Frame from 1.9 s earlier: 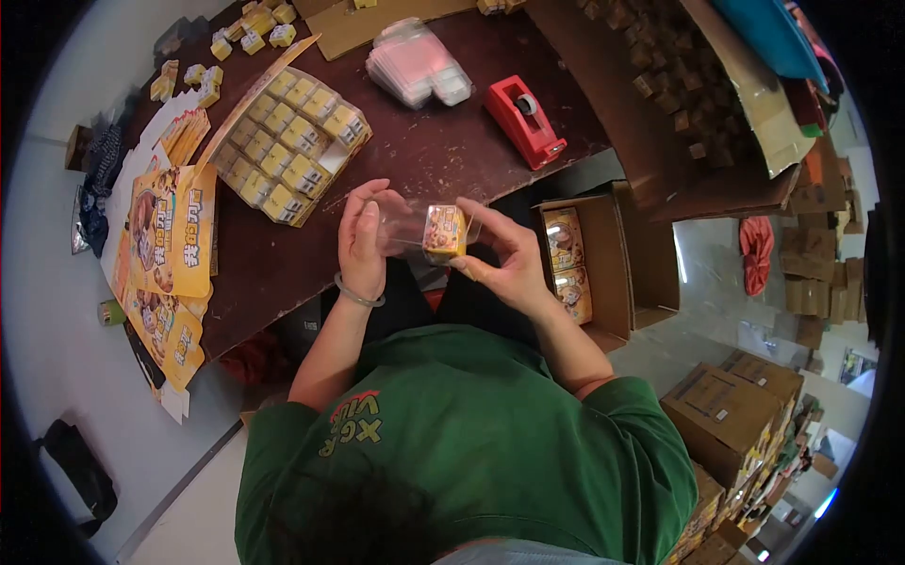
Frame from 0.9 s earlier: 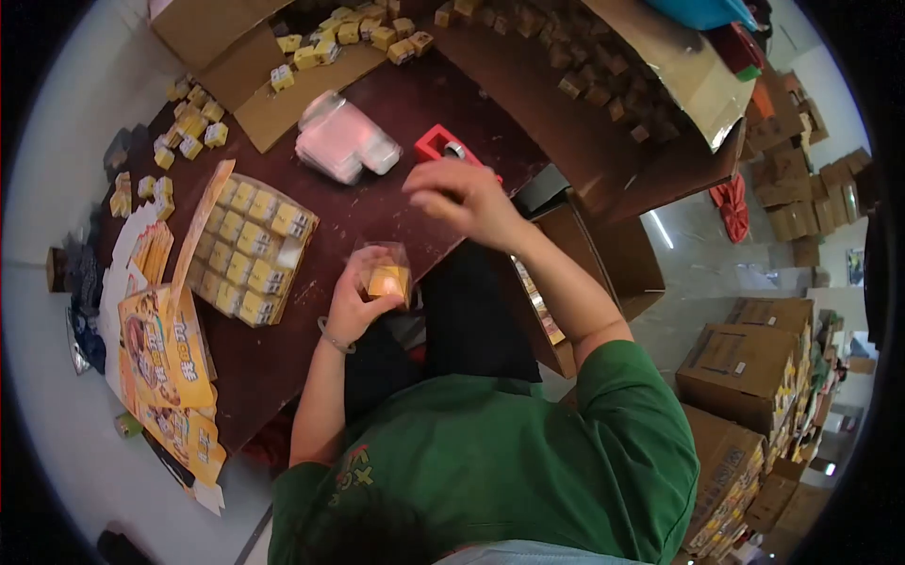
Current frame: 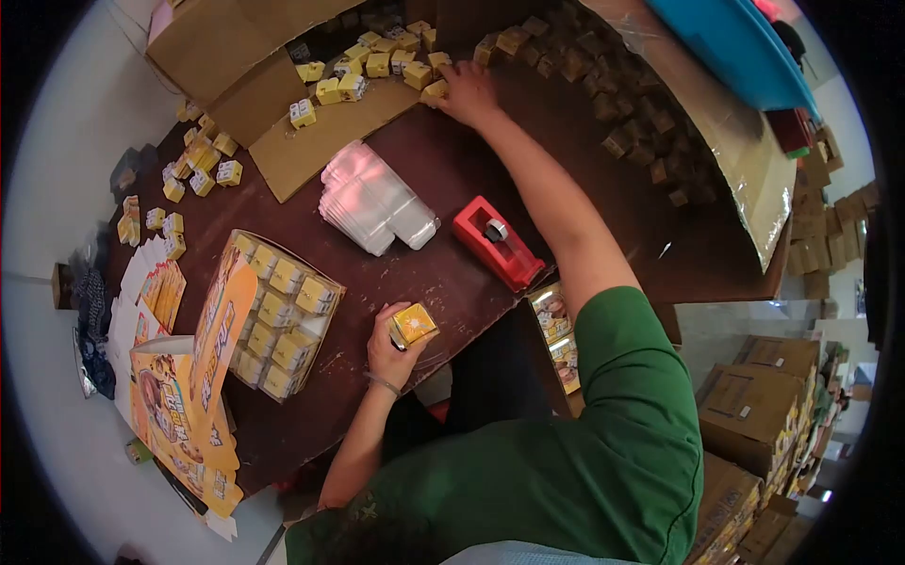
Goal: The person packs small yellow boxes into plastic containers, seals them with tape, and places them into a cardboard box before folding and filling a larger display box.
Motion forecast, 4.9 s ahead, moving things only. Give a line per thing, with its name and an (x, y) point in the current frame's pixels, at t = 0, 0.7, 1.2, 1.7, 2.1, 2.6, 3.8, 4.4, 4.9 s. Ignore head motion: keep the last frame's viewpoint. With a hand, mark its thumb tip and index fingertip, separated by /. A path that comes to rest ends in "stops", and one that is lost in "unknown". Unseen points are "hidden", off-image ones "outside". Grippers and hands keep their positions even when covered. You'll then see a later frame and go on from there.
clear plastic container: (410, 326) (396, 334) (383, 352) (384, 352) (394, 352) (387, 360) (387, 366) (420, 334) (497, 295)
small yellow box: (413, 323) (396, 331) (382, 349) (382, 351) (391, 356) hidden hidden hidden hidden
small yellow box: (434, 93) (420, 291) (407, 320) (393, 333) (366, 391) (383, 367) (382, 373) (421, 344) (505, 300)
small yellow box: (466, 100) (474, 122) stops
left hand: (430, 337)/(403, 310) (412, 344)/(382, 318) (395, 361)/(366, 337) (398, 363)/(367, 338) (402, 364)/(373, 339) (400, 372)/(374, 338) (402, 379)/(380, 340) (430, 332)/(416, 289) (508, 299)/(508, 271)
right hand: (426, 102)/(445, 73) (443, 296)/(423, 262) (441, 316)/(419, 286) (413, 317)/(381, 306) (386, 386)/(362, 350) (381, 352)/(377, 338) (376, 358)/(378, 345) (434, 358)/(411, 336) (526, 255)/(522, 254)

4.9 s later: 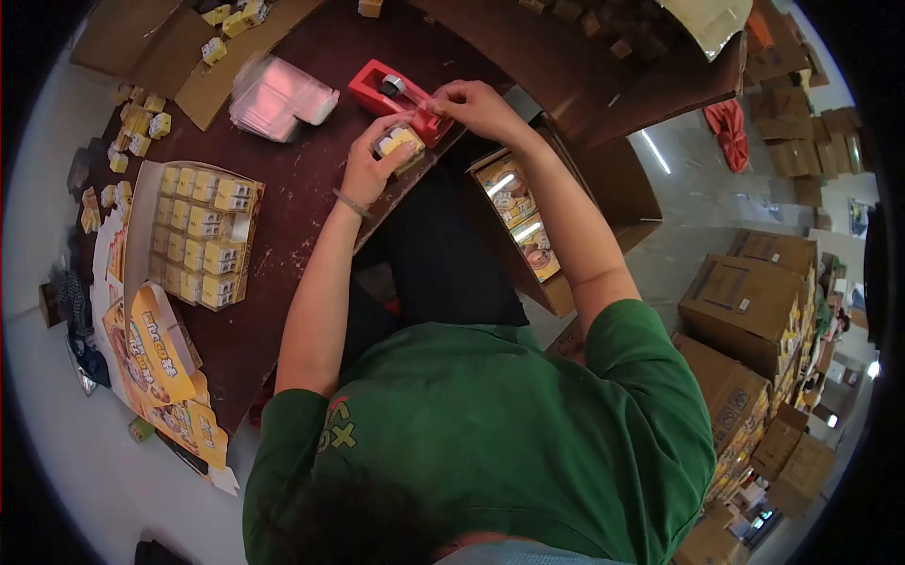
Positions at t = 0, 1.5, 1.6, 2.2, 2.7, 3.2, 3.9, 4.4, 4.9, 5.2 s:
clear plastic container: (400, 145) (395, 170) (384, 160) (406, 147) (406, 146) (396, 156) (193, 236) hidden hidden hidden
small yellow box: hidden (382, 184) (381, 160) (406, 146) (406, 145) (394, 150) hidden hidden hidden hidden
small yellow box: (400, 143) (405, 160) hidden hidden hidden hidden hidden hidden hidden hidden
yellow printed display box: (202, 233) (202, 233) (202, 233) (202, 233) (202, 233) (202, 233) (201, 241) (206, 244) (240, 233) (265, 251)
left hand: (411, 146)/(409, 121) (343, 171)/(350, 146) (374, 153)/(373, 123) (407, 145)/(413, 121) (404, 142)/(411, 119) (379, 131)/(383, 121) (221, 285)/(213, 260) (217, 294)/(197, 275) (215, 298)/(205, 279) (206, 323)/(199, 293)
right hand: (432, 105)/(434, 109) (404, 188)/(405, 137) (391, 185)/(385, 141) (448, 121)/(450, 125) (448, 151)/(441, 156) (413, 187)/(426, 164) (213, 229)/(167, 227) (238, 264)/(191, 236) (278, 206)/(274, 187) (322, 156)/(303, 139)

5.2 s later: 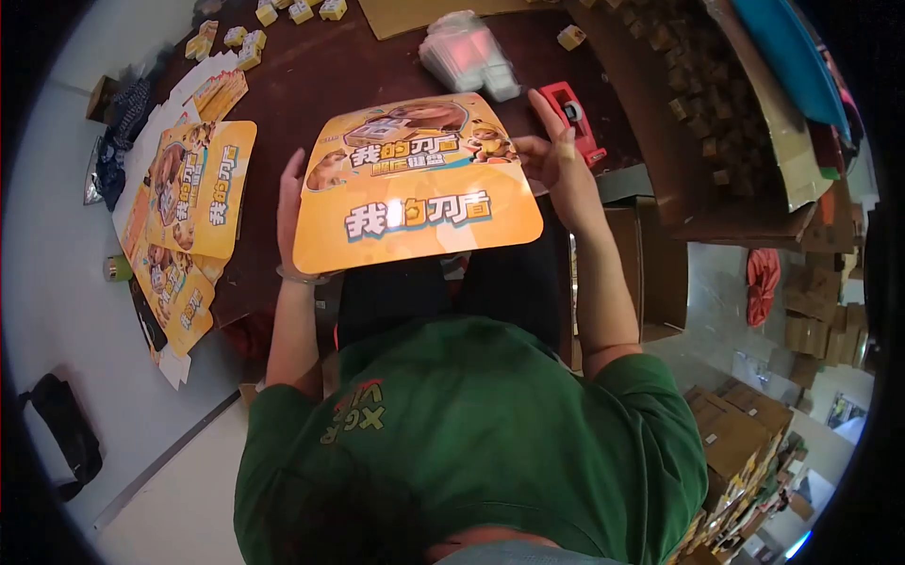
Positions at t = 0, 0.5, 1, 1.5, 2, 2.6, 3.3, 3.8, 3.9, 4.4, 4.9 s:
red tape dispenser: (571, 119) (571, 119) (571, 119) (571, 119) (571, 119) (571, 119) (569, 126) (577, 135) (578, 133) (575, 134) (589, 140)
yellow printed display box: (413, 167) (408, 177) (416, 185) (419, 175) (416, 166) (419, 161) stops
left hand: (311, 191)/(314, 162) (352, 216)/(334, 164) (344, 203)/(333, 170) (376, 242)/(364, 221) (374, 243)/(366, 224) (373, 208)/(348, 183) (563, 182)/(580, 141) (588, 195)/(581, 190) (587, 176)/(584, 181) stops
right hand: (564, 126)/(527, 103) (484, 212)/(477, 131) (492, 197)/(490, 143) (483, 231)/(484, 216) (479, 233)/(475, 222) (503, 190)/(512, 156) (591, 150)/(589, 150) (594, 203)/(585, 202) (592, 202)/(583, 201) (587, 202)/(581, 199) (589, 210)/(583, 207)

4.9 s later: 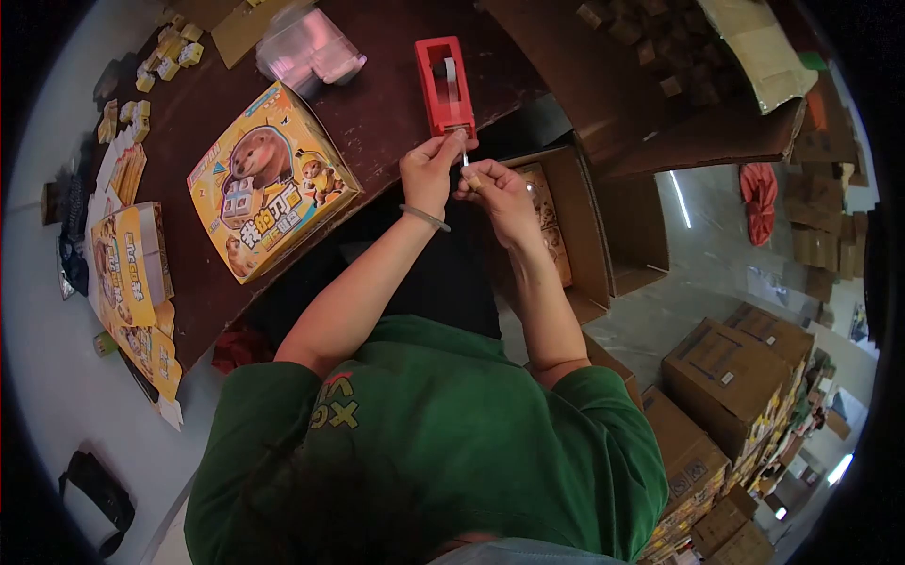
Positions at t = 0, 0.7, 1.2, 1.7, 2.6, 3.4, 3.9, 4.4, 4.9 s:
yellow printed display box: (271, 181) (271, 181) (273, 185) (274, 186) (273, 179) (277, 241) (276, 250) (390, 279) (562, 248)
left hand: (457, 133)/(466, 136) (452, 183)/(454, 165) (313, 270)/(309, 241) (303, 264)/(303, 234) (252, 186)/(226, 152) (254, 256)/(227, 224) (260, 261)/(227, 231) (248, 306)/(215, 267) (285, 240)/(264, 214)
right hand: (468, 174)/(461, 172) (450, 198)/(447, 197) (320, 247)/(324, 248) (314, 233)/(317, 238) (311, 235)/(315, 238) (319, 305)/(317, 306) (328, 286)/(332, 248) (462, 279)/(434, 267) (585, 266)/(585, 269)

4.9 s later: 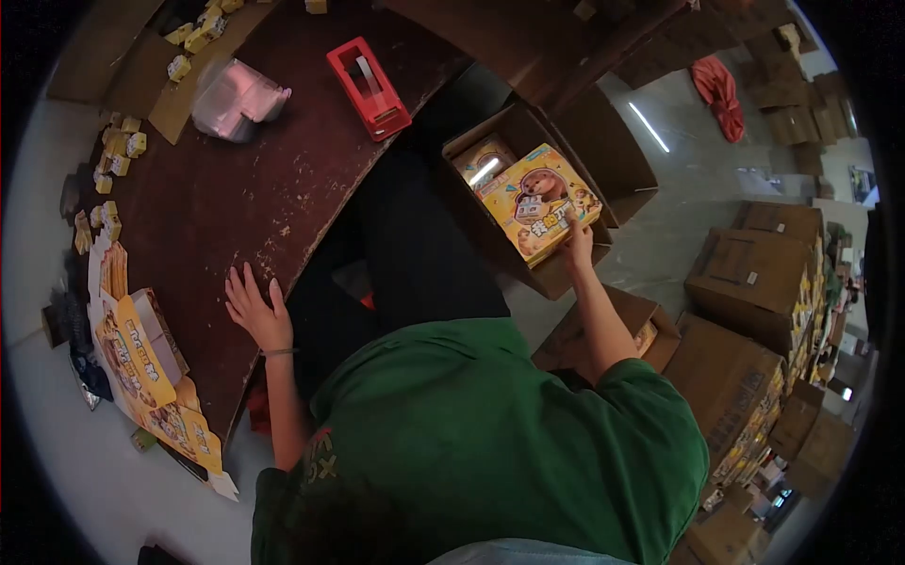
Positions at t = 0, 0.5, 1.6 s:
yellow printed display box: (540, 202) (488, 173) (446, 187)
yellow printed display box: (144, 347) (144, 347) (124, 346)
left hand: (271, 281)/(244, 264) (269, 281)/(244, 263) (122, 380)/(127, 418)
right hand: (569, 212)/(572, 216) (507, 179)/(495, 188) (383, 88)/(392, 52)

